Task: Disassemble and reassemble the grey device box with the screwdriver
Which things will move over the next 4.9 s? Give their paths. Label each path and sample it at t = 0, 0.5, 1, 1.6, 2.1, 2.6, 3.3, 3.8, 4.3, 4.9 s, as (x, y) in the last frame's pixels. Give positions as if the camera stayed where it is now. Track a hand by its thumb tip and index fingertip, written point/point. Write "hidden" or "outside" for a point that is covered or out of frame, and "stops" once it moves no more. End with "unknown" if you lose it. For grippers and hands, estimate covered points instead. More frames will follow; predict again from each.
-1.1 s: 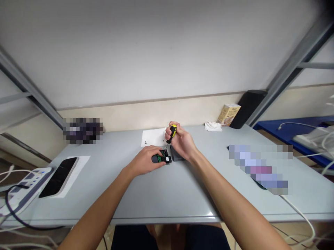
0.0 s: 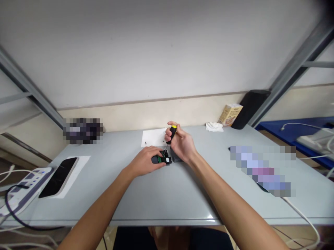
black and yellow screwdriver: (171, 136) (170, 137) (171, 136) (171, 136) (176, 131) (185, 131) (190, 126) (169, 146) (167, 150) (171, 170)
green circuit board: (163, 158) (163, 158) (163, 158) (163, 158) (163, 158) (163, 158) (163, 158) (157, 156) (158, 157) (166, 181)
left hand: (164, 164)/(162, 160) (164, 164)/(161, 157) (164, 165)/(162, 157) (164, 164)/(162, 157) (160, 154)/(160, 157) (156, 140)/(156, 142) (158, 143)/(158, 144) (152, 168)/(153, 149) (152, 169)/(150, 154) (147, 170)/(149, 152)
right hand: (175, 123)/(171, 125) (177, 122)/(168, 129) (179, 120)/(170, 130) (178, 121)/(169, 130) (185, 118)/(179, 124) (200, 113)/(193, 121) (203, 110)/(194, 115) (158, 163)/(157, 152) (160, 168)/(157, 154) (177, 193)/(169, 180)

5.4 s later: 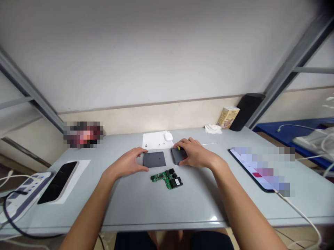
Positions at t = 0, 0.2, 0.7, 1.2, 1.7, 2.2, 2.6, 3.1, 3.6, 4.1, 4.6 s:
black and yellow screwdriver: (182, 148) (181, 150) (175, 150) (176, 149) (177, 149) (178, 148) (177, 148) (175, 163) (174, 162) (172, 159) (170, 159)
green circuit board: (168, 178) (168, 178) (169, 177) (168, 177) (168, 177) (168, 177) (165, 176) (165, 177) (161, 171) (160, 160) (158, 161)
grey device box lid: (180, 156) (178, 156) (172, 156) (173, 154) (173, 156) (173, 156) (173, 155) (177, 155) stops
left hand: (149, 170)/(148, 153) (149, 167)/(149, 150) (162, 177)/(160, 176) (153, 165)/(154, 157) (153, 166)/(154, 157) (160, 173)/(161, 158) (151, 159)/(152, 151) (148, 169)/(149, 150) stops
right hand: (179, 164)/(173, 151) (177, 164)/(172, 152) (169, 163)/(165, 151) (171, 162)/(167, 150) (169, 153)/(168, 151) (171, 152)/(170, 150) (172, 160)/(169, 150) (175, 181)/(166, 167) (170, 178)/(162, 168) (166, 168)/(161, 164) (164, 169)/(160, 165)

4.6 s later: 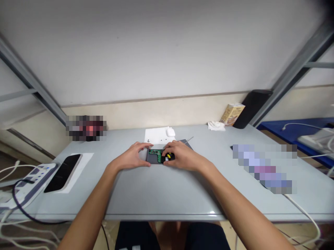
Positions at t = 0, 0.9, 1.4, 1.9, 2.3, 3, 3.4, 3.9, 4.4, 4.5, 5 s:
black and yellow screwdriver: (172, 154) (187, 135) (181, 133) (180, 134) (178, 135) (179, 133) (177, 134) (179, 135) (178, 139) stops
left hand: (150, 166)/(153, 146) (164, 163)/(167, 151) (164, 161)/(165, 149) (157, 150)/(159, 144) (156, 148)/(157, 148) (154, 146)/(157, 148) (154, 147)/(156, 148) (158, 150)/(160, 145) (163, 160)/(165, 149) stops
right hand: (166, 164)/(162, 160) (180, 136)/(175, 133) (177, 131)/(177, 130) (181, 126)/(179, 131) (182, 125)/(179, 131) (182, 125)/(179, 131) (180, 126)/(178, 132) (179, 126)/(178, 132) (174, 132)/(175, 138) (173, 133)/(175, 139) (172, 134)/(174, 141)

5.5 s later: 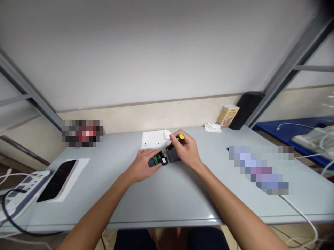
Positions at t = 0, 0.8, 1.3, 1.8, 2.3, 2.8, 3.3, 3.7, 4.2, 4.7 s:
black and yellow screwdriver: (175, 142) (176, 141) (176, 141) (175, 143) (174, 143) (166, 142) (166, 140) (169, 139) (169, 139) (171, 138)
left hand: (160, 164)/(162, 153) (157, 158)/(158, 159) (158, 157)/(158, 158) (159, 164)/(162, 152) (159, 165)/(162, 155) (160, 166)/(159, 160) (160, 166)/(158, 161) (159, 165)/(158, 159) (159, 165)/(158, 158) (157, 160)/(157, 158)
right hand: (171, 135)/(172, 142) (175, 130)/(175, 139) (175, 130)/(175, 139) (170, 134)/(172, 141) (168, 136)/(171, 143) (159, 138)/(161, 138) (161, 134)/(163, 138) (163, 132)/(166, 137) (162, 133)/(166, 137) (167, 128)/(169, 134)

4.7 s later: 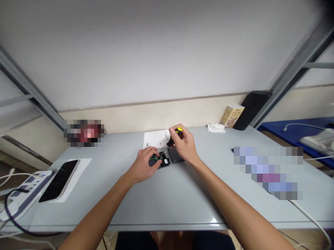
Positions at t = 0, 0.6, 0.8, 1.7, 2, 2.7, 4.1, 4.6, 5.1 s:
black and yellow screwdriver: (174, 138) (175, 138) (174, 138) (172, 141) stops
left hand: (159, 161)/(159, 159) (159, 157)/(159, 159) (159, 157)/(160, 159) (162, 165)/(164, 152) (161, 165)/(164, 152) (162, 165)/(163, 152) (162, 166)/(162, 158) (162, 165)/(161, 161) (162, 166)/(161, 161)
right hand: (170, 129)/(171, 134) (172, 126)/(173, 132) (172, 126)/(173, 133) (165, 133)/(168, 138) (165, 133)/(168, 138) (161, 137)/(164, 140) (161, 136)/(165, 142) (164, 133)/(166, 138) (165, 133)/(168, 136)

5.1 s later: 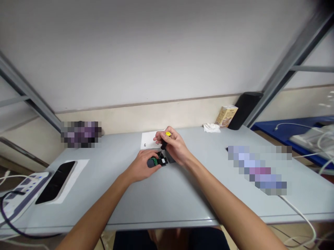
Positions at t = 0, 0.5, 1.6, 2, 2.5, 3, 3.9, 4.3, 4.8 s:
right hand: (162, 133)/(164, 136) (160, 133)/(165, 137) (168, 128)/(167, 134) (162, 133)/(165, 136) (167, 128)/(168, 133) (164, 131)/(161, 138) (167, 127)/(163, 133) (165, 130)/(161, 137) (168, 127)/(163, 130)

